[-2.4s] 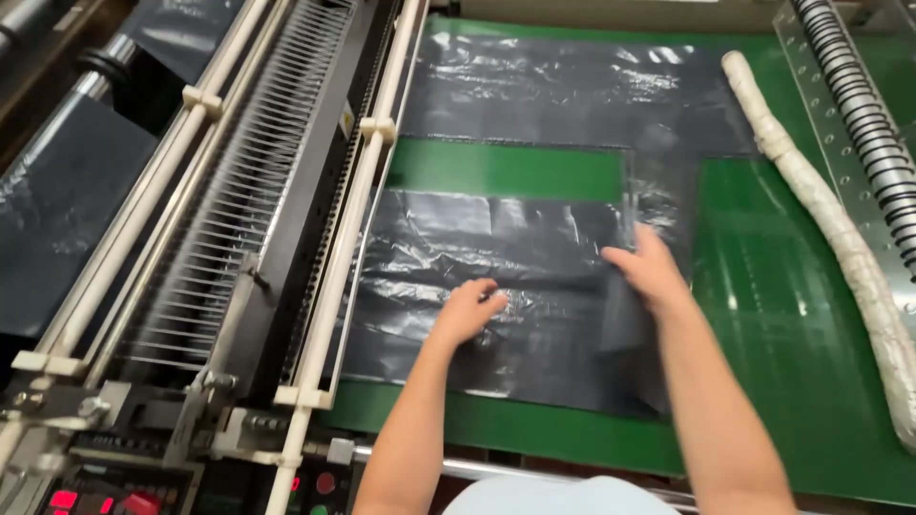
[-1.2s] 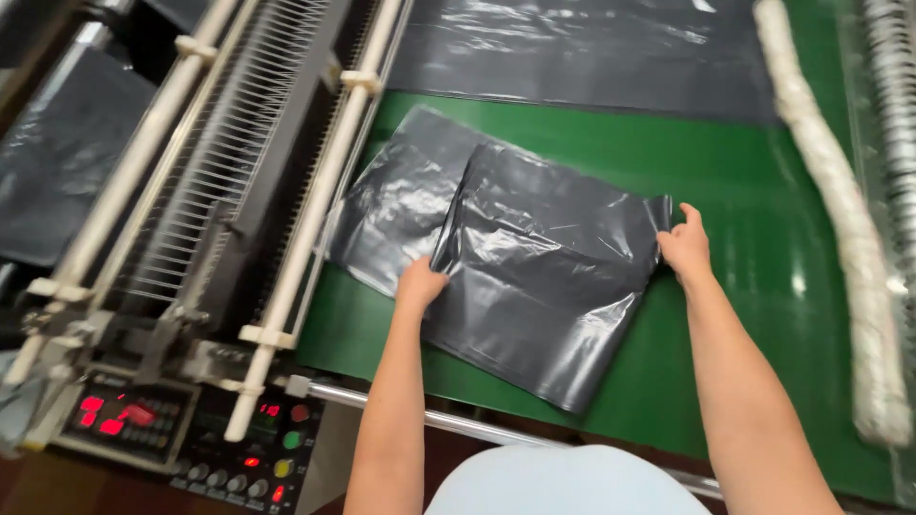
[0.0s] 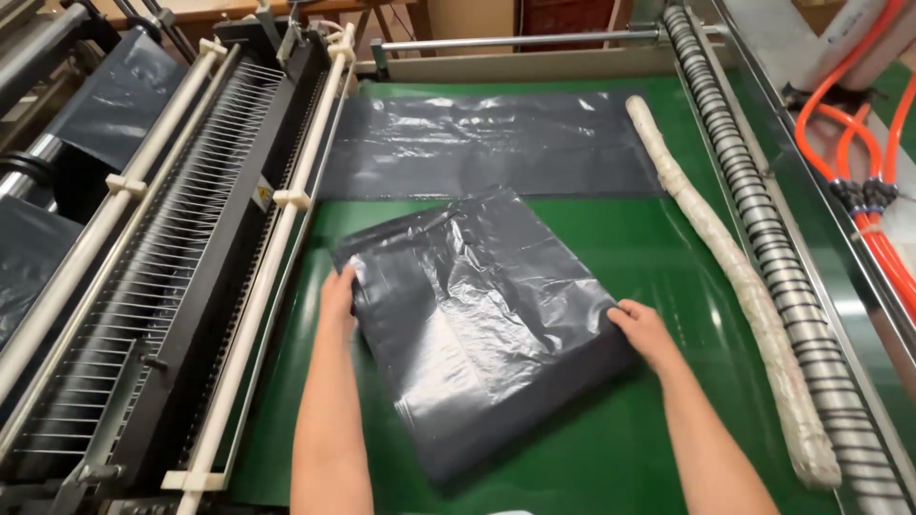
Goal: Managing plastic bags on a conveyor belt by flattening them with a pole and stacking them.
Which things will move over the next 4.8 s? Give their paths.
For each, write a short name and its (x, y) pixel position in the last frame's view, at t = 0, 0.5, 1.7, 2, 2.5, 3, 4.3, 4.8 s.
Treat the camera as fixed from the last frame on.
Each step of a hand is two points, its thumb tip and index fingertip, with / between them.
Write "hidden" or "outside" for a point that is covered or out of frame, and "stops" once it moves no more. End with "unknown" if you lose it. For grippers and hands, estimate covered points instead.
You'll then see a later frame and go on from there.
stack of dark gray plastic bags: (479, 329) (497, 320) (494, 337) (488, 336) (486, 352) (501, 394) (499, 390) (483, 308)
left hand: (356, 260)/(353, 264) (395, 344)/(393, 350) (400, 340)/(392, 339) (398, 340)/(391, 341) (398, 342)/(394, 341) (393, 343)/(397, 336) stops
right hand: (609, 312)/(607, 317) (612, 351)/(618, 337) (542, 249)/(576, 230) (541, 244)/(568, 232) (526, 267)/(529, 256) (634, 425)/(608, 425) (596, 354)/(595, 345) (524, 169)/(531, 167)

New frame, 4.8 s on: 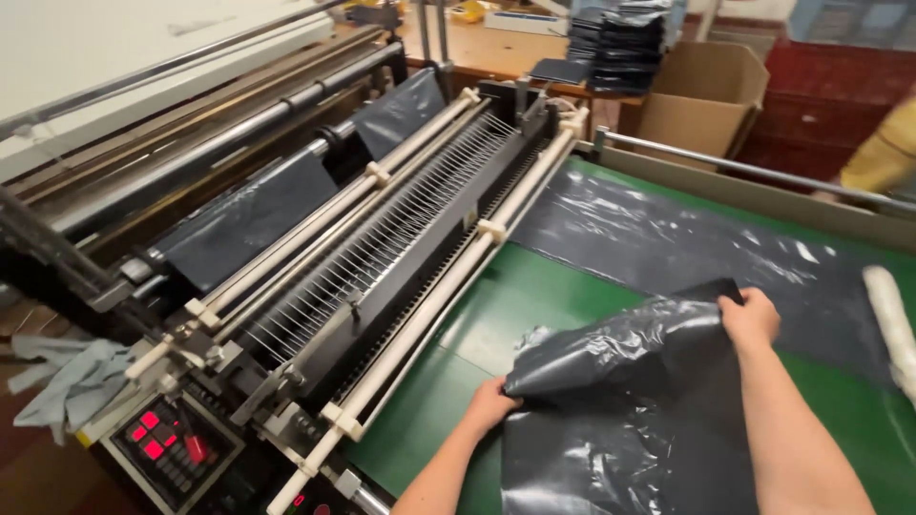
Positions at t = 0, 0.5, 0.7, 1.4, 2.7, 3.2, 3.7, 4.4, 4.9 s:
stack of dark gray plastic bags: (623, 415) (636, 408) (633, 427) (611, 427) (646, 483) (682, 435) (695, 370) (650, 432) (617, 436)
left hand: (520, 402)/(521, 391) (555, 392)/(547, 363) (561, 417)/(571, 392) (555, 404)/(553, 408) (501, 347)/(505, 363) (592, 267)/(573, 283) (489, 325)/(495, 343) (413, 365)/(409, 373) (372, 381)/(369, 391)
right hand: (723, 299)/(730, 300) (550, 392)/(565, 357) (562, 402)/(588, 363) (655, 445)/(640, 402) unknown

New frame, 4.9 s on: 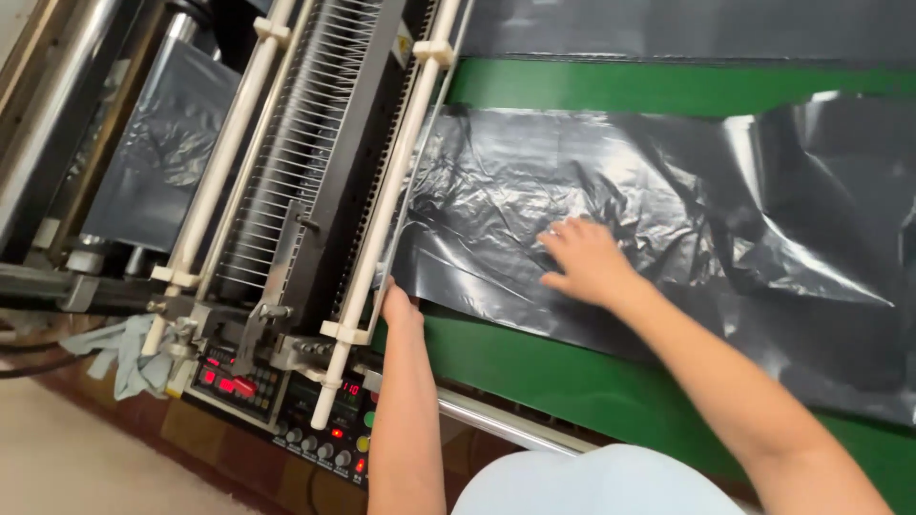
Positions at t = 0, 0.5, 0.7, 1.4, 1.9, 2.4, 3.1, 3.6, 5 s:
stack of dark gray plastic bags: (666, 243) (690, 245) (695, 257) (676, 254) (678, 244) (713, 247) (702, 251) (684, 261) (697, 248)
left hand: (389, 271)/(392, 279) (441, 295)/(440, 301) (437, 297)/(437, 308) (539, 293)/(513, 298) (852, 332)/(857, 278) (860, 313)/(854, 254) (834, 311)/(837, 262) (709, 317)/(694, 268) (487, 253)/(449, 226)
right hand: (543, 278)/(541, 235) (502, 305)/(514, 253) (526, 283)/(535, 233) outside outside outside (854, 251)/(886, 220) (639, 256)/(640, 223) (889, 247)/outside

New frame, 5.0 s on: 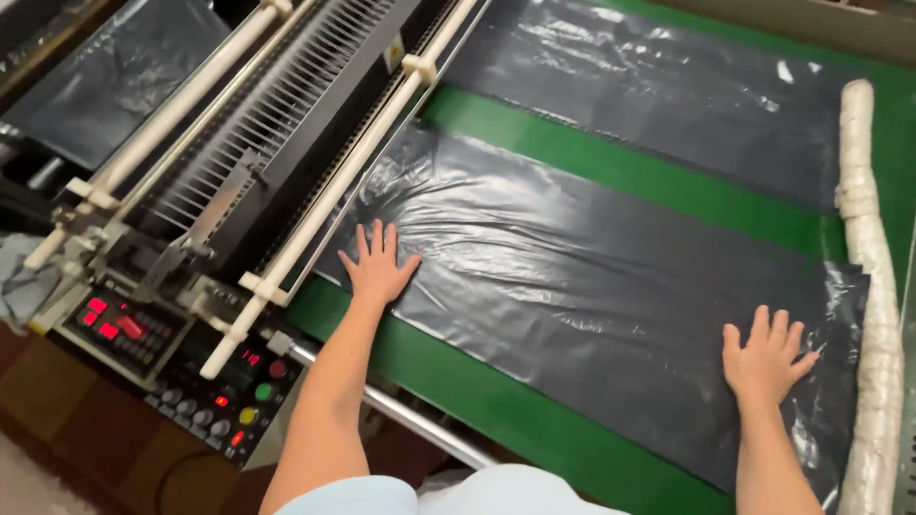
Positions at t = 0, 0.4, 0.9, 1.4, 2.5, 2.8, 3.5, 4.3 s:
stack of dark gray plastic bags: (594, 293) (583, 306) (571, 304) (578, 308) (569, 283) (570, 278) (567, 283) (585, 286)
left hand: (419, 256)/(391, 225) (406, 285)/(374, 253) (405, 282)/(360, 249) (516, 298)/(510, 256) (582, 204)/(582, 191) (583, 198)/(580, 192) (590, 191)/(588, 187) (578, 244)/(586, 217)
right hand: (731, 326)/(764, 309) (631, 350)/(664, 322) (468, 352)/(481, 308) (563, 310)/(583, 282) (826, 300)/(831, 291) (838, 277)/(840, 276) (784, 275)/(795, 268) (591, 231)/(600, 202)

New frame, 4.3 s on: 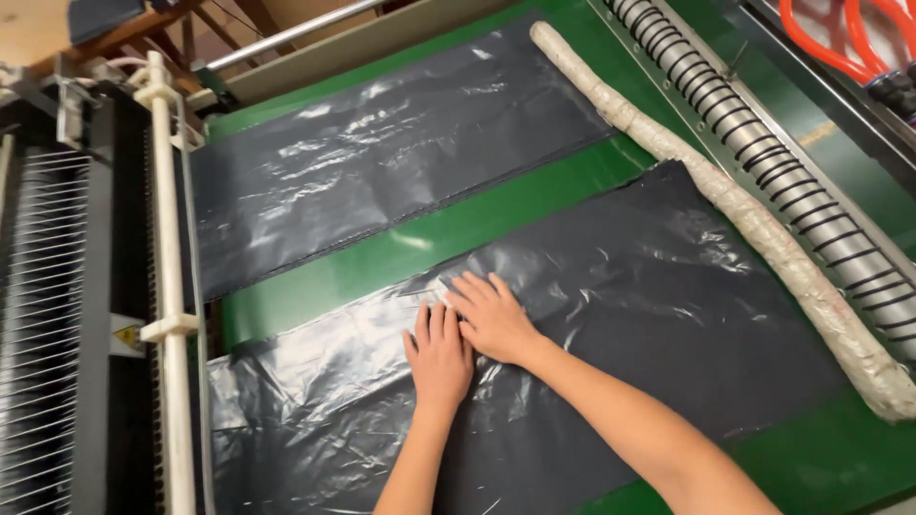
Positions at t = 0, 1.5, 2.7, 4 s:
stack of dark gray plastic bags: (508, 372) (518, 341) (487, 357) (488, 368)
left hand: (466, 339)/(451, 309) outside outside outside
right hand: (467, 319)/(448, 289) (734, 310)/(785, 311) (717, 374)/(725, 372) (729, 379)/(778, 352)

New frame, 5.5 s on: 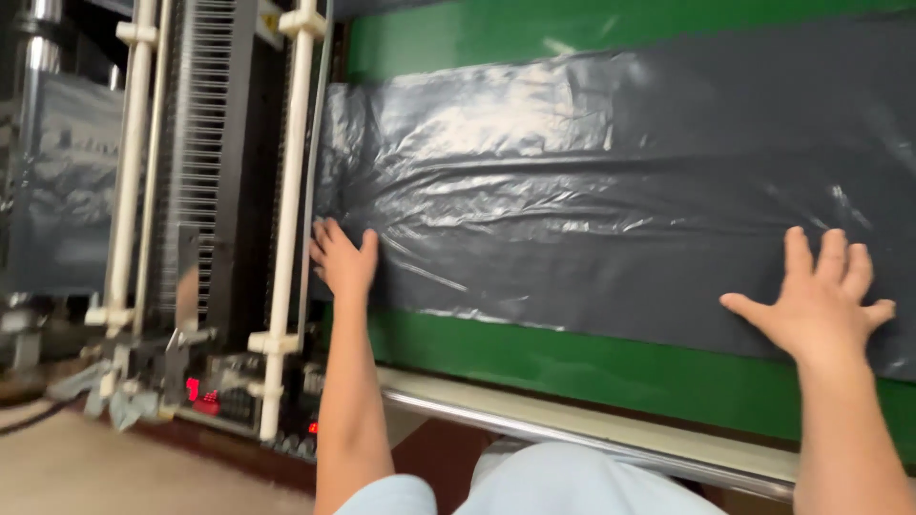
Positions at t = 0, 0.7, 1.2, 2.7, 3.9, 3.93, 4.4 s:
stack of dark gray plastic bags: (615, 193) (569, 211) (569, 211) (545, 215) (567, 208) (566, 207) (576, 203)
white wrapped pole: hidden outside outside (286, 263) (508, 153) (511, 151) (441, 227)
left hand: (375, 235)/(333, 221) (577, 353)/(593, 309) (573, 362)/(589, 312) (533, 240)/(511, 196) (529, 241)/(525, 213) stops
right hand: (723, 297)/(799, 235) outside outside (636, 232)/(660, 230) (776, 159)/(820, 117) (815, 147)/(865, 110) (851, 235)/outside

